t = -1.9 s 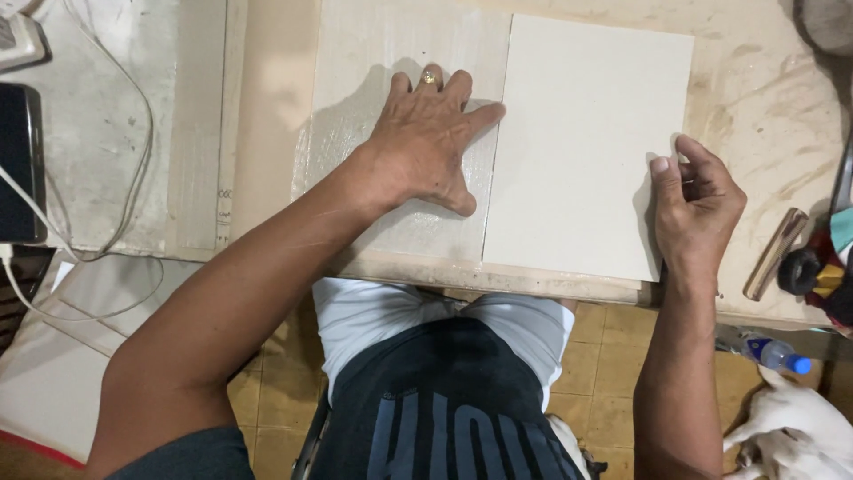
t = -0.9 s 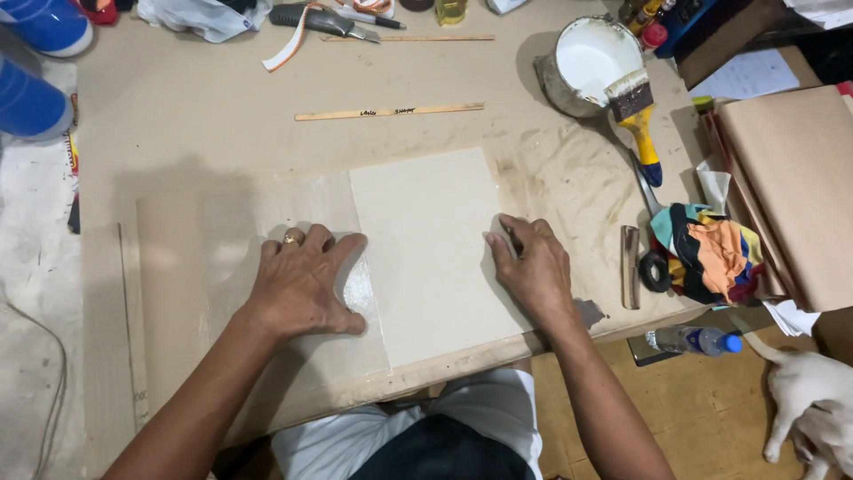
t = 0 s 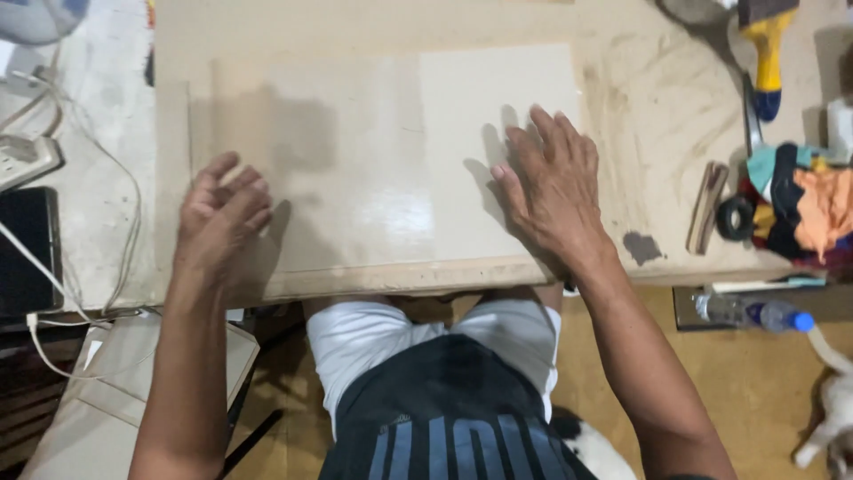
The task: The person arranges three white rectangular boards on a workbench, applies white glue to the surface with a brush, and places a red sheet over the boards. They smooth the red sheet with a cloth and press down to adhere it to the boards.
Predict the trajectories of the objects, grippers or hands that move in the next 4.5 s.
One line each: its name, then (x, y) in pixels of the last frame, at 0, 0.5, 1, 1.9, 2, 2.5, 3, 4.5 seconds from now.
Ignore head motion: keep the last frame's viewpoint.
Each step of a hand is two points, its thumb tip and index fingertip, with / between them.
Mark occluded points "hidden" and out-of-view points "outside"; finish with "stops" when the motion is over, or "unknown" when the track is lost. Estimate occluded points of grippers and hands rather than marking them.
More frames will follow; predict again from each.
white rectangular board with glue-coated side: (346, 160) (332, 155) (313, 167) stops
wooden spacer stick with black writing: outside outside outside (421, 161) (424, 160) (439, 141) (443, 114) (448, 146)
left hand: (267, 184)/(233, 156) (283, 194)/(250, 139) (353, 230)/(363, 202) (442, 223)/(437, 178) (444, 224)/(439, 175) (457, 204)/(455, 153) (479, 229)/(472, 122) (397, 165)/(398, 162)
right hand: (497, 168)/(511, 135) (530, 125)/(541, 115) (574, 20)/outside (517, 208)/(523, 185) (490, 210)/(504, 170) (476, 222)/(487, 179) (465, 193)/(464, 165) (458, 215)/(453, 173)

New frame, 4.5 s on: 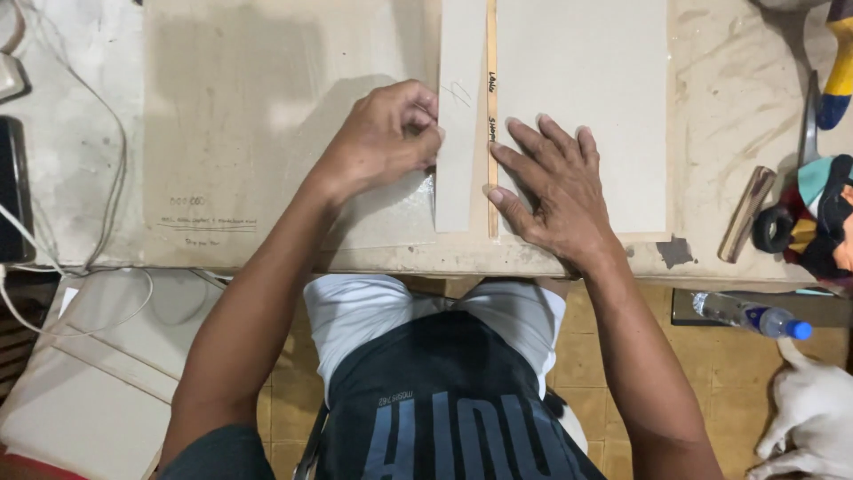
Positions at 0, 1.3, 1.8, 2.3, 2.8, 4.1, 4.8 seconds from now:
narrow white spine board: (458, 107) (469, 117) (465, 113) (469, 122) (467, 124) (467, 115) (467, 115)
left hand: (436, 134)/(438, 131) (454, 139)/(454, 134) (444, 92)/outside (448, 111)/(464, 34) (450, 125)/(489, 43) (484, 140)/(492, 18) (492, 62)/(484, 22)
right hand: (493, 196)/(492, 149) (485, 209)/(493, 148) (482, 220)/(488, 154) (485, 211)/(490, 151) (488, 213)/(490, 160) (478, 258)/(485, 211) (473, 209)/(476, 191)

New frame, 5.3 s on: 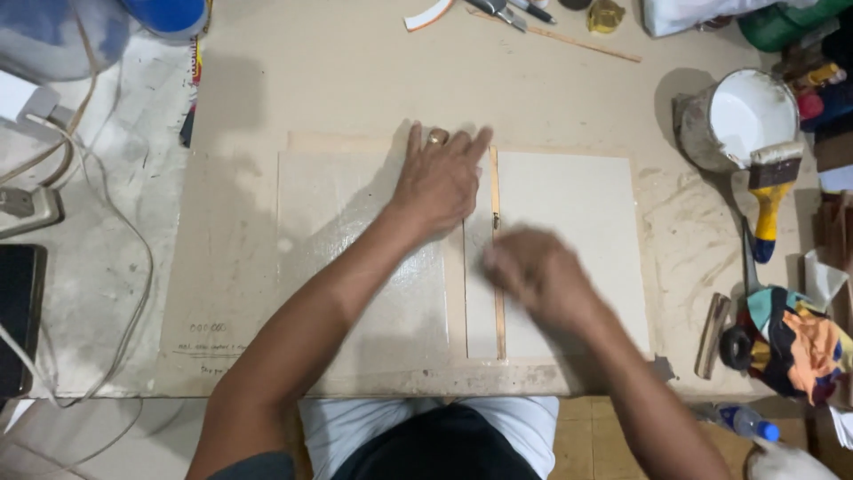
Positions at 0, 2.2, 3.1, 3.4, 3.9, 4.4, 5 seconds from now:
white rectangular board with glue-coated side: (360, 251) (360, 251) (360, 251) (360, 251) (360, 251) (360, 251) (267, 261)
wooden spacer stick with black writing: (497, 240) (473, 255) (452, 261) (459, 258) (458, 270) stops
left hand: (469, 178)/(483, 139) (419, 310)/(421, 267) (466, 322)/(450, 260) (472, 314)/(456, 255) (473, 326)/(455, 265) (476, 319)/(457, 240) (172, 239)/(156, 259)
right hand: (491, 260)/(492, 261) (512, 339)/(518, 339) (501, 307)/(515, 263) (502, 309)/(514, 264) (500, 310)/(512, 266) (505, 309)/(516, 266) (365, 272)/(370, 268)

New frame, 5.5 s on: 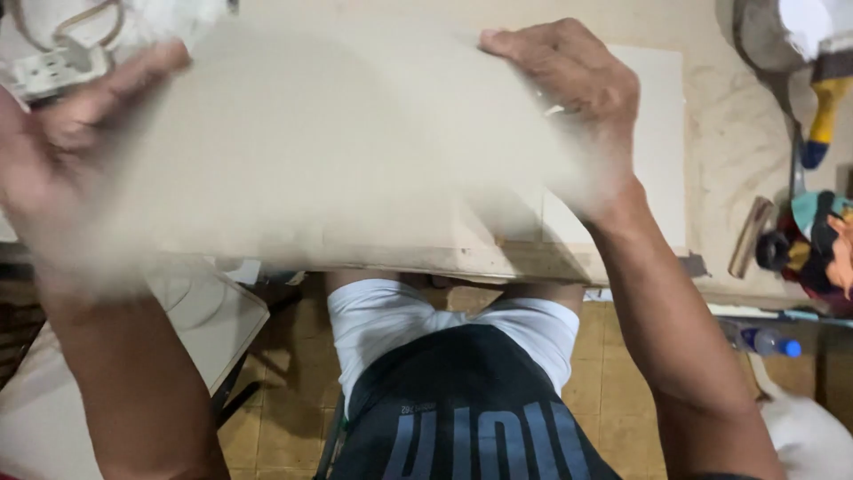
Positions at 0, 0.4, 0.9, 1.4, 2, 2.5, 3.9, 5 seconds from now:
white rectangular board with glue-coated side: (340, 140) (372, 132) (408, 131) (416, 134) (418, 119) (421, 134) (424, 141) (424, 141)
left hand: (93, 100)/(170, 68) (291, 148)/(264, 98) (364, 137)/(319, 100) (374, 142)/(332, 100) (372, 137)/(336, 95) (381, 143)/(336, 103) (384, 156)/(368, 126) (486, 129)/(492, 91)
right hand: (493, 65)/(481, 65) (511, 196)/(504, 180) (499, 223)/(502, 213) (498, 222)/(502, 212) (505, 216)/(503, 206) (486, 108)/(494, 76) (484, 98)/(493, 63) (534, 106)/(530, 104)

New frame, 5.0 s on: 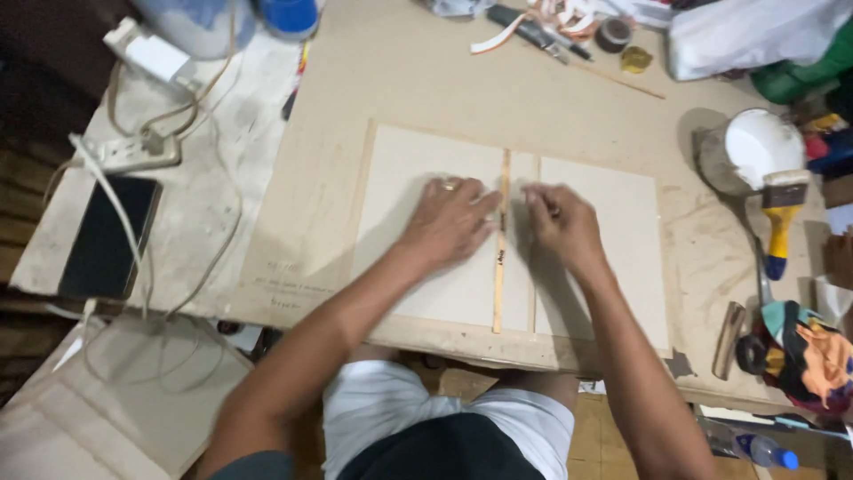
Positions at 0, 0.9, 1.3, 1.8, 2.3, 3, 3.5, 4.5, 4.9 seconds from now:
white rectangular board: (602, 253) (602, 253) (602, 253) (603, 292) (609, 305) hidden hidden hidden hidden
white rectangular board with glue-coated side: (429, 227) (429, 227) (429, 227) (416, 258) (417, 262) hidden hidden hidden hidden
narrow white spine board: (518, 243) (518, 243) (518, 243) (542, 276) (544, 304) hidden hidden hidden hidden
wooden spacer stick with black writing: (501, 241) (602, 152) (565, 91) stops
red cover sheet with tan backing: (509, 243) (509, 243) (509, 243) (498, 273) (500, 281) (429, 220) (492, 223) stops
multicolored cloth bundle: (806, 353) (806, 353) (806, 353) (806, 353) (806, 353) (806, 353) (845, 349) (690, 341) (610, 353)
left hand: (487, 224)/(493, 193) (476, 179)/(490, 158) (494, 175)/(501, 155) (477, 316)/(480, 246) (337, 355)/(352, 339) (348, 151)/(341, 149) (516, 289)/(522, 255) (644, 393)/(629, 321) (589, 386)/(575, 345)
right hand: (528, 209)/(525, 207) (695, 103)/(687, 93) (663, 147)/(664, 142) (596, 417)/(623, 358) (687, 408)/(671, 380) (753, 225)/(757, 199) outside (701, 396)/(713, 374) (617, 359)/(617, 344)

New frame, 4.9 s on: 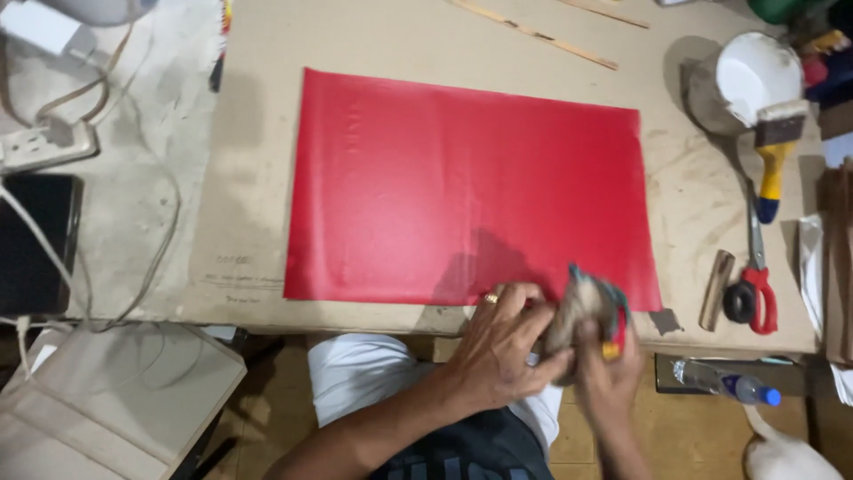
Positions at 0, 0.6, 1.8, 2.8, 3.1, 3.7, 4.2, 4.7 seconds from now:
multicolored cloth bundle: (586, 317) (469, 113) (339, 253) (453, 250) (475, 254) (581, 256) (648, 209) (471, 270)
left hand: (564, 356)/(549, 315) (406, 280)/(384, 245) (320, 291)/(294, 265) (291, 277)/(291, 257) (404, 258)/(388, 222) (395, 261)/(375, 219) (456, 274)/(447, 232) (466, 291)/(435, 220)
right hand: (595, 322)/(596, 305) (450, 126)/(475, 125) (341, 259)/(346, 232) (436, 272)/(454, 258) (465, 266)/(481, 253) (556, 271)/(572, 268) (612, 220)/(637, 228) (516, 260)/(516, 259)

